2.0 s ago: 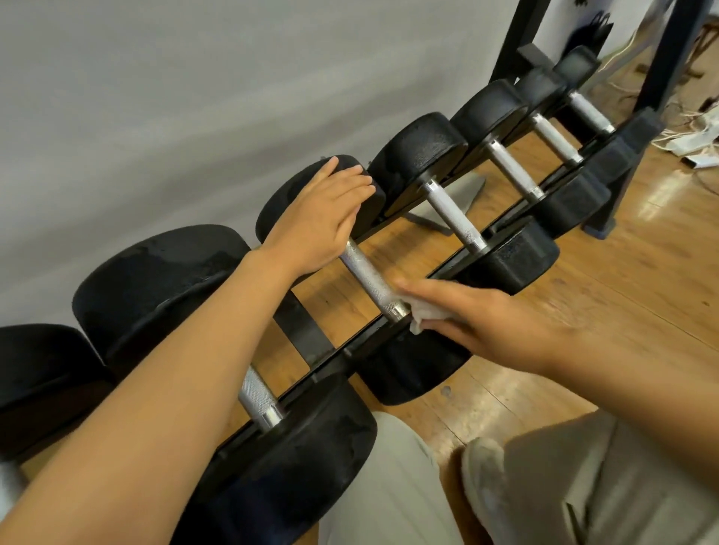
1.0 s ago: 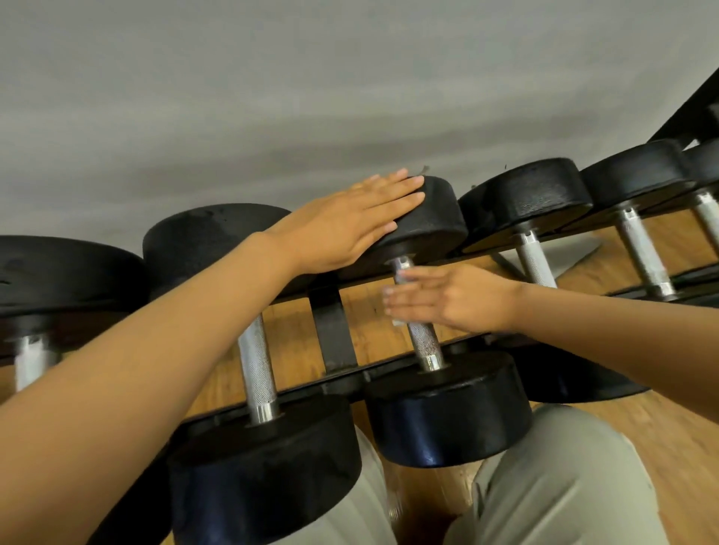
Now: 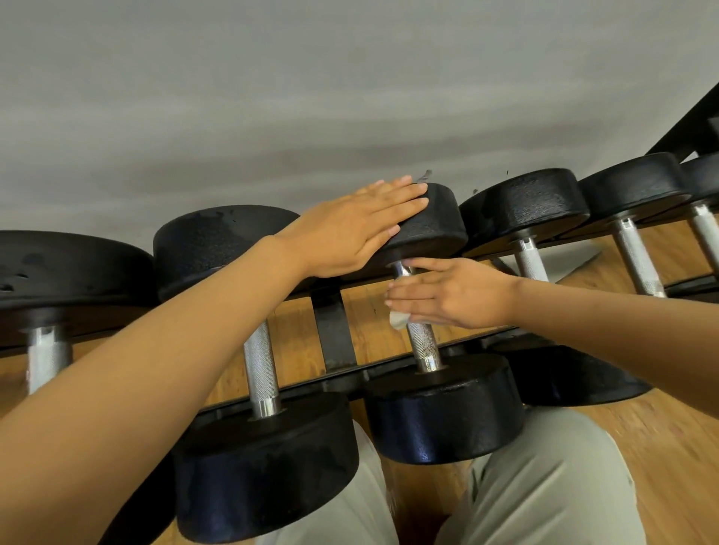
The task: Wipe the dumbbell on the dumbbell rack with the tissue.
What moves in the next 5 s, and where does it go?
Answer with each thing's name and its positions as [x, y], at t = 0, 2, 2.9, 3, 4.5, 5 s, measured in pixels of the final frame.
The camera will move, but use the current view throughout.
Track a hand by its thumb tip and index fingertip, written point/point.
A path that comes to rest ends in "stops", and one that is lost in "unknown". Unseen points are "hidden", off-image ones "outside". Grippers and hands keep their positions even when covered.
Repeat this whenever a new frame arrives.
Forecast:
white tissue: [400, 317] [387, 272] [414, 332] [418, 337] [402, 304] [396, 304]
right hand: [407, 308]/[388, 297] [410, 300]/[388, 288] [436, 345]/[402, 345] [426, 335]/[395, 327] [419, 317]/[393, 299] [414, 307]/[393, 288]

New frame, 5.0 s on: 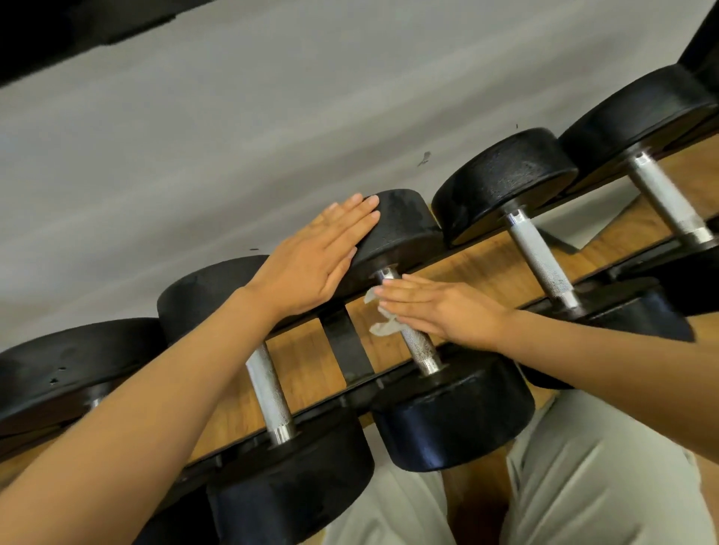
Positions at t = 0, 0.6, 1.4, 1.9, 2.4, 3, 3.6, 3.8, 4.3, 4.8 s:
white tissue: [384, 315] [391, 299] [407, 315] [414, 328] [414, 326] [418, 329] [420, 332] [418, 331] [400, 291] [427, 257]
left hand: [354, 245]/[372, 208] [349, 256]/[378, 212] [324, 263]/[382, 218] [341, 260]/[380, 217] [345, 255]/[380, 220] [342, 258]/[380, 220] [345, 254]/[379, 224] [345, 253]/[380, 224] [346, 253]/[379, 220] [340, 270]/[378, 224]
right hand: [402, 314]/[380, 299] [389, 334]/[414, 284] [399, 316]/[435, 310] [399, 335]/[446, 334] [413, 331]/[444, 332] [427, 329]/[437, 338] [418, 348]/[458, 340] [415, 353]/[457, 335] [395, 291]/[416, 283] [427, 277]/[448, 248]

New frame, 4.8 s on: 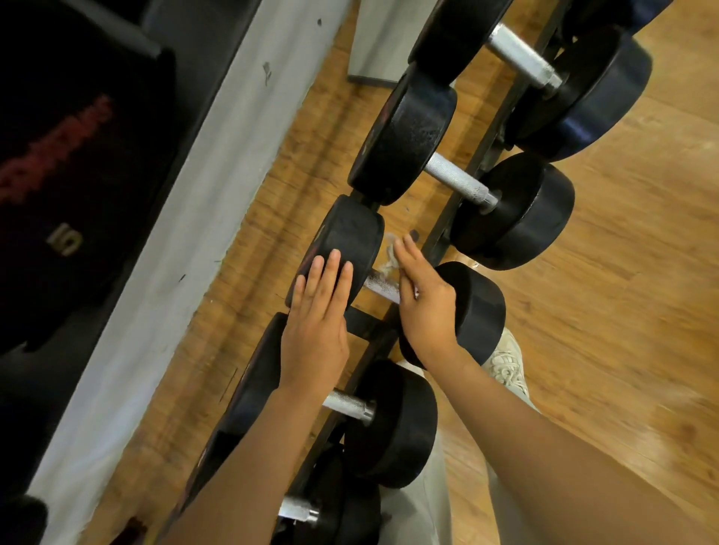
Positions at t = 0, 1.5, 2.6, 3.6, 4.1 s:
white tissue: [390, 256] [327, 214] [311, 269] [310, 301] [285, 302]
left hand: [332, 308]/[339, 260] [346, 314]/[320, 281] [330, 316]/[306, 285] [302, 364]/[267, 345] [301, 376]/[263, 356]
right hand: [401, 273]/[401, 240] [329, 261]/[307, 225] [316, 279]/[294, 232] [315, 309]/[289, 272] [313, 328]/[278, 307]

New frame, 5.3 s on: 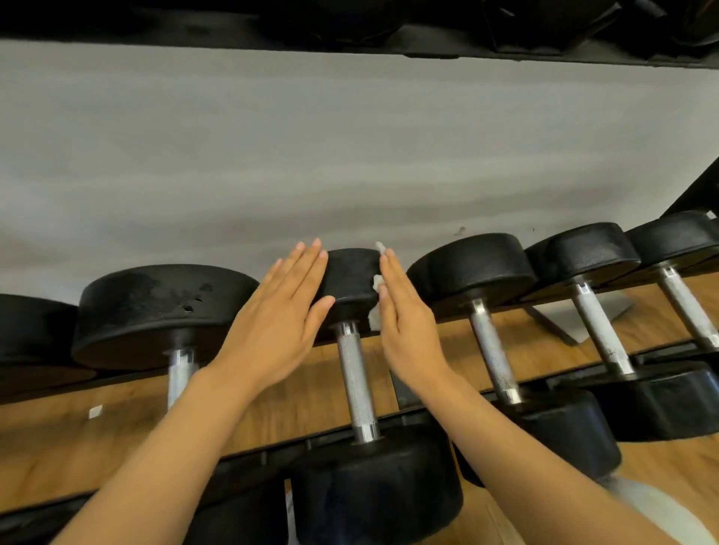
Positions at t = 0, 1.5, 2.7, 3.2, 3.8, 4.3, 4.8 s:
white tissue: [377, 294] [349, 290] hidden hidden [274, 284] [303, 295] [303, 365]
left hand: [333, 294]/[323, 243] [330, 303]/[311, 246] [237, 295]/[220, 263] [227, 294]/[212, 260] [220, 294]/[209, 261] stops
right hand: [379, 287]/[382, 248] [349, 277]/[345, 241] [295, 304]/[293, 264] [275, 316]/[270, 268] [296, 321]/[277, 285] [314, 318]/[297, 275] [330, 365]/[301, 350]

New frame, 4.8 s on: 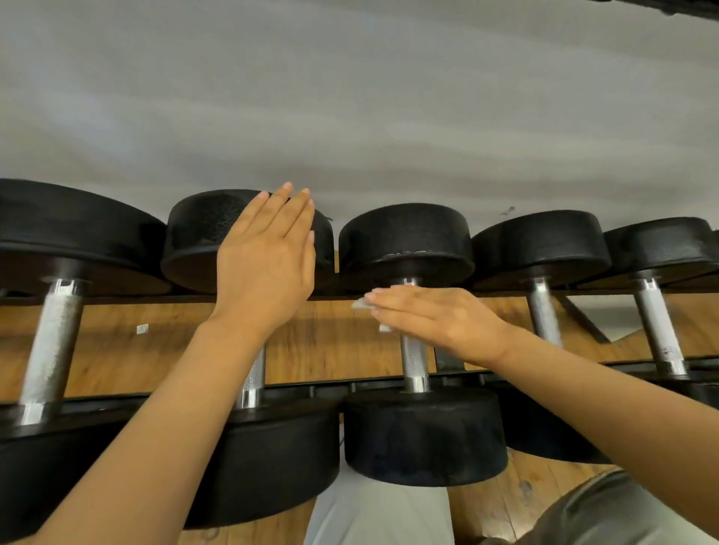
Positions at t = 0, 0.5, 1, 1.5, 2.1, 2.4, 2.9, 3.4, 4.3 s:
white tissue: [371, 310] [388, 359] [394, 365] [397, 324] [397, 304] [396, 349] [398, 353] [406, 347] [400, 330]
right hand: [396, 315]/[371, 296] [424, 373]/[391, 374] [420, 373]/[400, 376] [402, 324]/[392, 301] [411, 319]/[391, 295] [419, 377]/[398, 376] [423, 382]/[395, 381] [423, 370]/[393, 358] [401, 326]/[379, 311]

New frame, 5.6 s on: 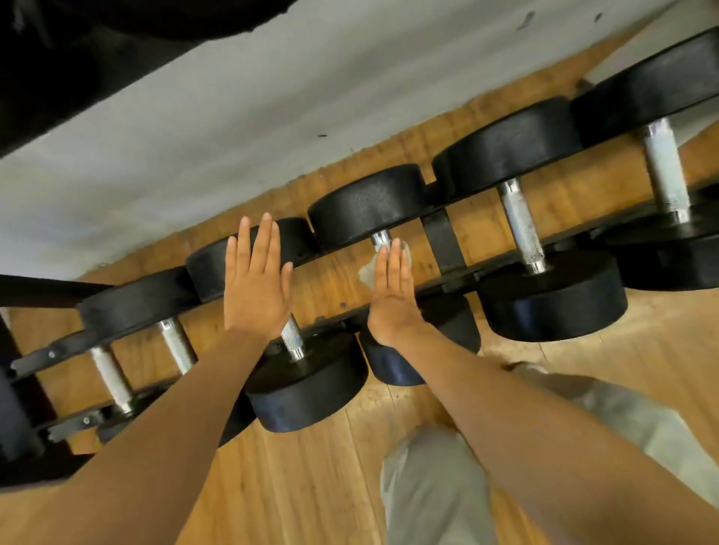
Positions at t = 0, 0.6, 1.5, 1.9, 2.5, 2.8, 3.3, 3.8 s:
white tissue: [375, 269] [383, 266] [402, 283] [392, 284] [396, 283] [386, 271] [369, 252] [374, 247]
left hand: [286, 258]/[265, 220] [277, 269]/[270, 227] [267, 270]/[277, 235] stops
right hand: [390, 304]/[399, 244] [399, 283]/[411, 240] [378, 281]/[415, 283] [372, 291]/[419, 282] [376, 283]/[416, 286] [395, 256]/[404, 253] [380, 263]/[406, 245] [379, 261]/[411, 236]

